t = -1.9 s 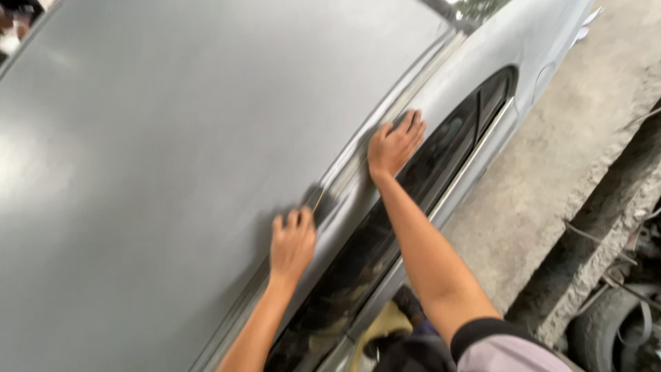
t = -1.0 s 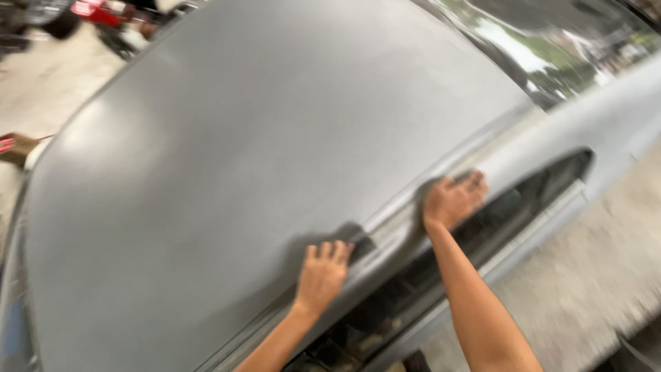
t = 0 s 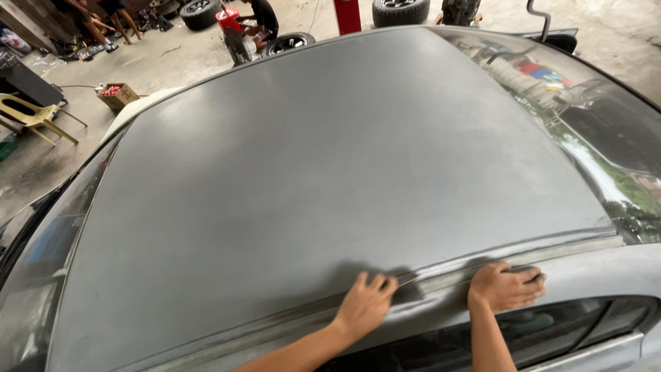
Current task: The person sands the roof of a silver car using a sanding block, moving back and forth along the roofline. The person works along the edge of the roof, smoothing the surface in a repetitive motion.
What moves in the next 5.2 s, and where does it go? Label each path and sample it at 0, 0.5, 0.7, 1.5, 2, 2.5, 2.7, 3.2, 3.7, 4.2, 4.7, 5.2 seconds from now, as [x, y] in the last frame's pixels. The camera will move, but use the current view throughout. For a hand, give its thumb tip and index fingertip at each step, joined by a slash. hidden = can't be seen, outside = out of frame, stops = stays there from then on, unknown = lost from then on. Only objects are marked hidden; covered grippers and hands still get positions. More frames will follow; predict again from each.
dark sanding block: [402, 288] [371, 295] [364, 289] [289, 308] [283, 310] [249, 326] [252, 326] [253, 327] [238, 333] [215, 342] [233, 335] [228, 335]
left hand: [384, 305]/[380, 300] [348, 304]/[362, 288] [350, 302]/[362, 285] [283, 334]/[284, 318] [154, 357]/[145, 342] [167, 364]/[164, 347] [173, 363]/[170, 347] [177, 361]/[177, 342] stops
right hand: [509, 264]/[541, 270] [511, 257]/[546, 266] [510, 250]/[547, 259] [314, 327]/[293, 306] [292, 325]/[273, 314] [259, 336]/[243, 324] [265, 333]/[242, 324] [266, 334]/[244, 323] [249, 341]/[232, 331] [231, 348]/[217, 337] [242, 342]/[228, 332] [243, 341]/[227, 330]

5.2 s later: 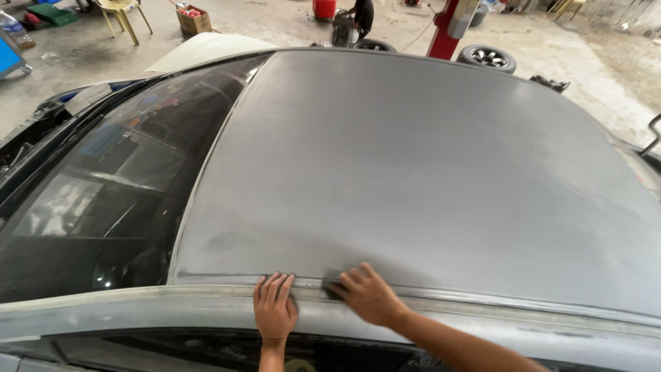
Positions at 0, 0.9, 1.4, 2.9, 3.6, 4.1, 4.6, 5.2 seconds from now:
dark sanding block: [338, 288] [353, 286] [342, 290] [316, 284] [350, 285] [342, 284] [327, 284] [295, 292]
left hand: [284, 293]/[292, 277] [284, 294]/[291, 275] [305, 279]/[306, 260] [287, 292]/[291, 274] [222, 290]/[212, 279] [225, 292]/[217, 279] [217, 297]/[212, 276] [220, 296]/[216, 280]
right hand: [353, 300]/[337, 283] [362, 300]/[354, 287] [352, 303]/[338, 286] [331, 294]/[314, 278] [355, 299]/[349, 287] [346, 299]/[339, 289] [334, 296]/[318, 285] [311, 302]/[296, 286]

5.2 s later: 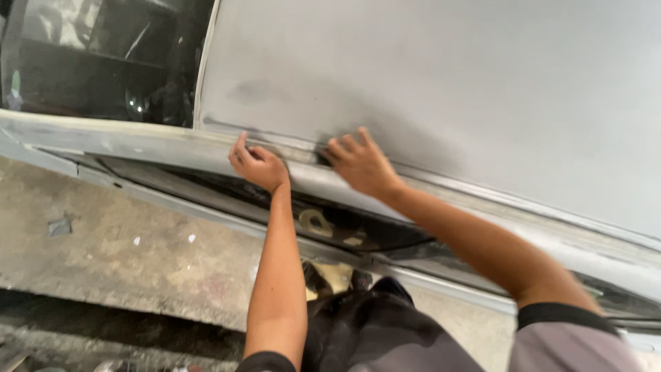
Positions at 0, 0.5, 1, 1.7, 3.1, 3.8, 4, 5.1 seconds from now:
dark sanding block: [326, 156] [310, 153] [360, 165] [339, 148] [316, 141] [351, 149] [312, 143] [338, 145]
left hand: [246, 145]/[241, 128] [247, 145]/[242, 128] [253, 149]/[247, 130] [249, 145]/[243, 127] [247, 135]/[243, 122] [244, 136]/[240, 123] [244, 135]/[241, 122] [240, 129]/[238, 115]
right hand: [343, 169]/[329, 149] [327, 164]/[317, 146] [375, 179]/[360, 163] [355, 159]/[341, 145] [337, 156]/[324, 139] [368, 163]/[350, 146] [339, 159]/[326, 140] [359, 160]/[343, 143]

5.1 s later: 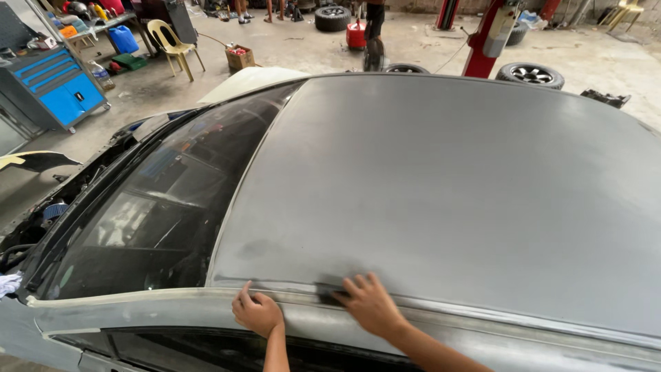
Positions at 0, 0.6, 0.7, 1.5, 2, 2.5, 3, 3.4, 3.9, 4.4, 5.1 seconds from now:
dark sanding block: [332, 295] [376, 294] [391, 299] [339, 298] [320, 300] [309, 296] [308, 296] [323, 295] [314, 292] [346, 295] [296, 290]
left hand: [248, 291]/[247, 279] [247, 287]/[248, 274] [248, 290]/[251, 277] [256, 295]/[254, 283] [262, 309]/[256, 297] [263, 307]/[256, 295] [262, 307]/[252, 294] stops
right hand: [352, 307]/[336, 293] [398, 309]/[380, 295] [407, 313]/[391, 298] [356, 309]/[340, 292] [333, 306]/[316, 292] [325, 306]/[312, 291] [326, 303]/[313, 291] [339, 304]/[320, 289] [332, 303]/[316, 288] [363, 307]/[346, 294] [320, 300]/[306, 286]

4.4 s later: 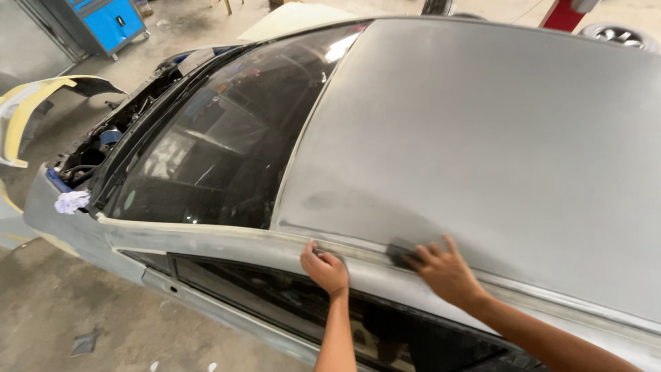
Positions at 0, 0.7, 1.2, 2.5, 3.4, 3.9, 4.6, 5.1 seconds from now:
dark sanding block: [404, 256] [353, 245] [357, 246] [353, 243] [389, 263] [389, 268] [400, 268] [413, 273]
left hand: [319, 253]/[311, 238] [317, 252]/[310, 238] [318, 254]/[312, 240] [307, 229]/[288, 221] [307, 248]/[303, 239] [308, 250]/[303, 240] [306, 248]/[299, 238] [310, 247]/[306, 238]
right hand: [420, 270]/[403, 255] [376, 257]/[363, 242] [378, 258]/[369, 245] [371, 254]/[370, 243] [406, 276]/[400, 263] [410, 282]/[399, 266] [419, 280]/[406, 264] [432, 285]/[423, 270]

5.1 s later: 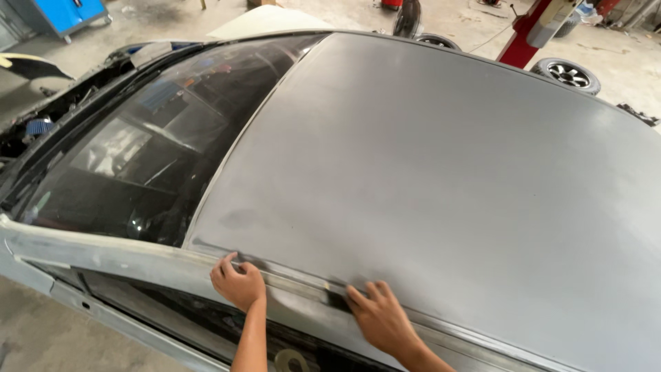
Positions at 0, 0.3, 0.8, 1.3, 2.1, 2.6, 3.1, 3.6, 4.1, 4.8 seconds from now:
dark sanding block: [341, 298] [297, 281] [302, 276] [316, 284] [270, 268] [275, 262] [302, 270] [304, 272] [317, 281] [251, 262]
left hand: [237, 264]/[234, 254] [237, 263]/[232, 252] [235, 254]/[229, 245] [231, 263]/[230, 248] [234, 272]/[231, 252] [251, 271]/[245, 255] [282, 281]/[313, 261] [293, 282]/[316, 267] [305, 291]/[326, 274] [249, 271]/[270, 260]
right hand: [358, 311]/[351, 294] [323, 296]/[320, 283] [322, 295]/[320, 285] [332, 298]/[326, 283] [289, 284]/[293, 277] [282, 278]/[285, 257] [365, 286]/[361, 265] [352, 295]/[344, 275] [366, 296]/[355, 276] [381, 300]/[368, 276]

